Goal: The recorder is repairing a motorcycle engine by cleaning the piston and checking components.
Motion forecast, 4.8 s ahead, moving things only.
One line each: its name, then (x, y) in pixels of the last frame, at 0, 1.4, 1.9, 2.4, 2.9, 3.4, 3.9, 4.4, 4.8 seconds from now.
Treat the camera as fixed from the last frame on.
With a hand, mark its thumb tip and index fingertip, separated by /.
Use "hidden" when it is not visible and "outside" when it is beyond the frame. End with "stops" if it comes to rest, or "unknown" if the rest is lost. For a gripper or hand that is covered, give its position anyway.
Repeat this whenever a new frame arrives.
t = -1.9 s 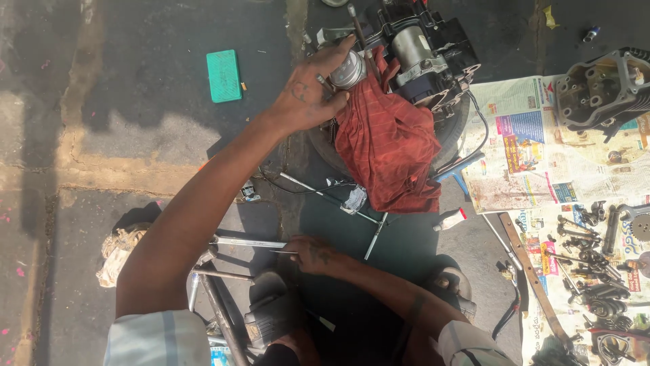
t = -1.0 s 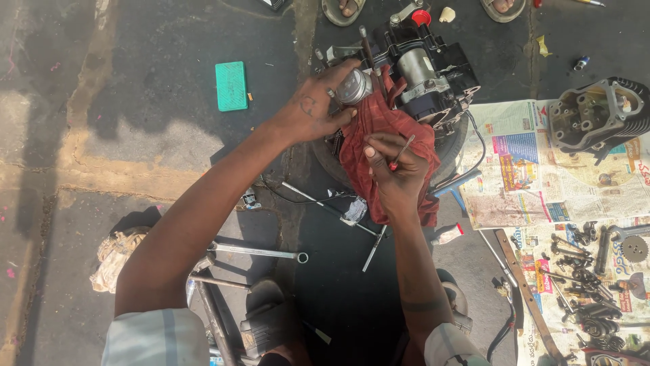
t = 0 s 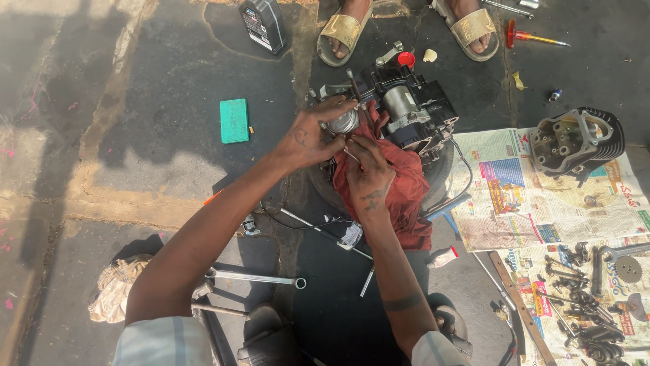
left hand: (341, 139)/(355, 99) (343, 139)/(355, 101) (344, 138)/(355, 103) (344, 138)/(354, 101) (341, 140)/(352, 101) (342, 137)/(349, 102) (337, 139)/(344, 95) (338, 140)/(344, 107) (334, 138)/(342, 107)
right hand: (354, 152)/(350, 141) (350, 144)/(350, 134) (351, 140)/(354, 133) (352, 144)/(353, 134) (350, 142)/(350, 134) (352, 141)/(362, 144) (344, 178)/(345, 157) (342, 170)/(344, 152) (347, 157)/(344, 143)

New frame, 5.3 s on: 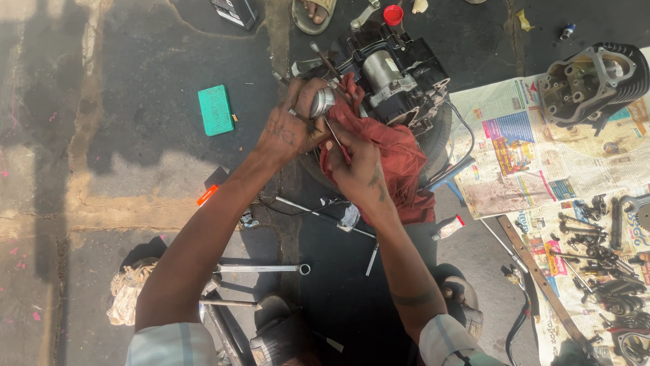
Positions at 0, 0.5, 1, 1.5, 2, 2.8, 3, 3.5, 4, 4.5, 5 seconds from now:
small red-handled screwdriver: (338, 143) (334, 147) (320, 158) (494, 31) (411, 41) (418, 42) (423, 45) (436, 55) outside (360, 192) (338, 103)
silver engine piston: (322, 101) (319, 100) (308, 107) (303, 119) (306, 146) (305, 148) (312, 137) (309, 125) (311, 117) (312, 86) (305, 78)
left hand: (319, 115)/(321, 80) (317, 119)/(316, 80) (316, 127)/(308, 84) (306, 133)/(301, 98) (316, 159)/(302, 132) (319, 156)/(302, 135) (324, 147)/(307, 124) (315, 138)/(309, 110) (313, 126)/(308, 98) (315, 104)/(314, 60) (324, 101)/(320, 59)
right hand: (329, 143)/(325, 120) (325, 148)/(330, 121) (327, 168)/(329, 136) (473, 43)/(476, 43) (415, 45)/(415, 32) (422, 45)/(427, 45) (419, 52)/(430, 51) (427, 62)/(443, 61) outside (368, 172)/(363, 166) (298, 105)/(288, 89)

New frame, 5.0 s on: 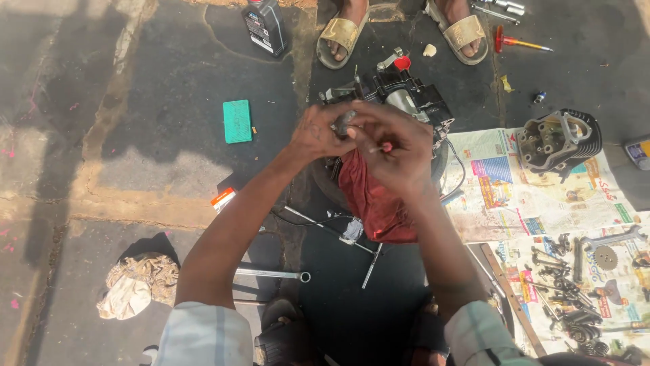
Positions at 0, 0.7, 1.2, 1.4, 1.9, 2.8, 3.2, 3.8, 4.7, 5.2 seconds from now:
small red-handled screwdriver: (383, 148) (378, 154) (363, 149) (361, 147) (358, 151) (361, 149) (357, 149) (356, 151) (367, 149) (361, 152)
silver engine piston: (343, 122) (356, 115) (355, 117) (354, 116) (355, 116) (359, 117) (356, 118) (357, 118) (355, 121) (363, 123)
left hand: (357, 142)/(358, 108) (356, 138)/(363, 96) (354, 135)/(365, 99) (355, 135)/(364, 99) (355, 137)/(364, 99) (354, 136)/(372, 98) (351, 138)/(370, 104) (357, 140)/(372, 104) (353, 142)/(366, 105) (350, 147)/(368, 112)
right hand: (349, 146)/(345, 134) (374, 141)/(375, 134) (360, 142)/(363, 133) (363, 142)/(364, 133) (363, 139)/(364, 132) (361, 141)/(365, 133) (356, 138)/(364, 137) (362, 142)/(365, 134) (362, 141)/(368, 139) (360, 139)/(368, 140)

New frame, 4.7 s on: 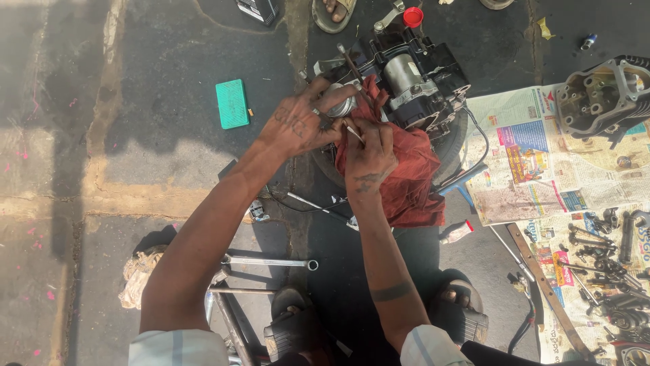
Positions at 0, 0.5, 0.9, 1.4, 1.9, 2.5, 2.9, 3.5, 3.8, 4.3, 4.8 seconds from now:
small red-handled screwdriver: (356, 135) (350, 139) (343, 136) (342, 137) (345, 137) (341, 149) (338, 144) (346, 143) stops
silver engine piston: (340, 104) (350, 105) (348, 101) (343, 102) hidden hidden hidden hidden hidden (320, 115) (320, 114)
left hand: (340, 128)/(352, 84) (337, 135)/(354, 92) (334, 130)/(350, 90) (336, 113)/(332, 84) (338, 110)/(338, 92) (334, 115)/(336, 84) (332, 125)/(338, 85) (332, 126)/(338, 87) (332, 123)/(334, 91) (325, 134)/(318, 92) (326, 130)/(315, 100)
right hand: (350, 126)/(357, 124) (349, 123)/(358, 124) (347, 123)/(353, 121) (347, 122)/(351, 123) (352, 124)/(357, 124) (336, 162)/(332, 144) (337, 151)/(336, 134) (348, 150)/(338, 141) (347, 146)/(337, 143) (339, 147)/(335, 145) (342, 152)/(338, 138)

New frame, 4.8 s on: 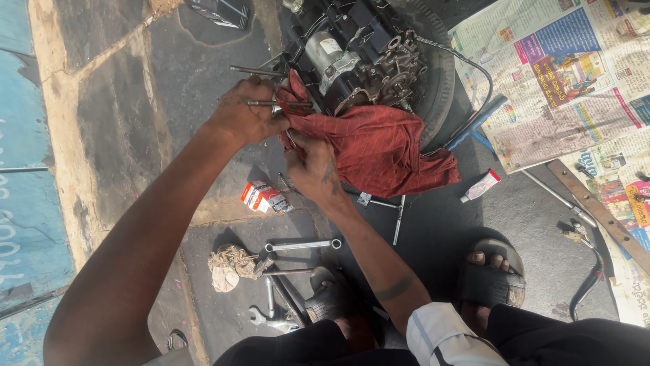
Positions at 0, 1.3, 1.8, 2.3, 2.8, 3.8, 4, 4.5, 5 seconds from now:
small red-handled screwdriver: (292, 141) (304, 134) (306, 133) (313, 132) (313, 135) (303, 127) (295, 143) (332, 141) (303, 115)
silver engine piston: (276, 110) (279, 110) (275, 97) (272, 85) (275, 85) (258, 83) (274, 85) stops
left hand: (287, 124)/(271, 96) (284, 123)/(288, 87) (280, 117)/(285, 107) (287, 120)/(286, 113) (290, 121)/(290, 108) (278, 113)/(231, 86) (292, 110)/(257, 79) (294, 103)/(270, 83) (292, 105)/(256, 82)
right hand: (293, 149)/(284, 136) (305, 143)/(298, 120) (307, 142)/(296, 120) (307, 137)/(299, 120) (310, 143)/(303, 131) (301, 127)/(300, 122) (310, 144)/(301, 142) (343, 126)/(338, 118) (298, 128)/(296, 117)

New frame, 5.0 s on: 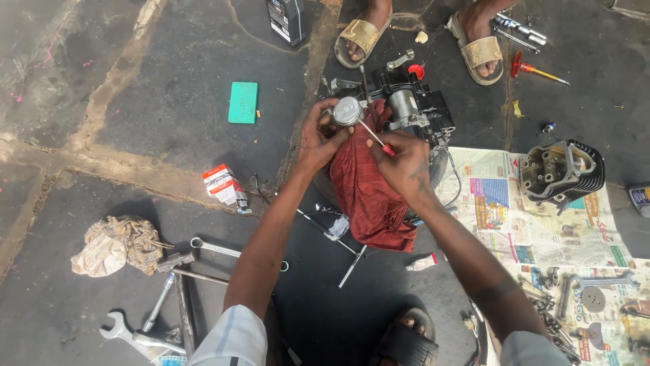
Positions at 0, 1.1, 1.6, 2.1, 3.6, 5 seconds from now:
small red-handled screwdriver: (378, 139) (391, 146) (419, 252) (434, 333) (362, 131) (448, 340)
left hand: (350, 129)/(338, 99) (354, 125)/(350, 90) (352, 125)/(348, 91) (356, 124)/(353, 90) (355, 122)/(348, 87) (319, 103)/(352, 83)
right hand: (367, 145)/(370, 138) (373, 158)/(366, 151) (392, 244)/(407, 231) (444, 351)/outside (364, 142)/(363, 132) (455, 352)/(459, 356)

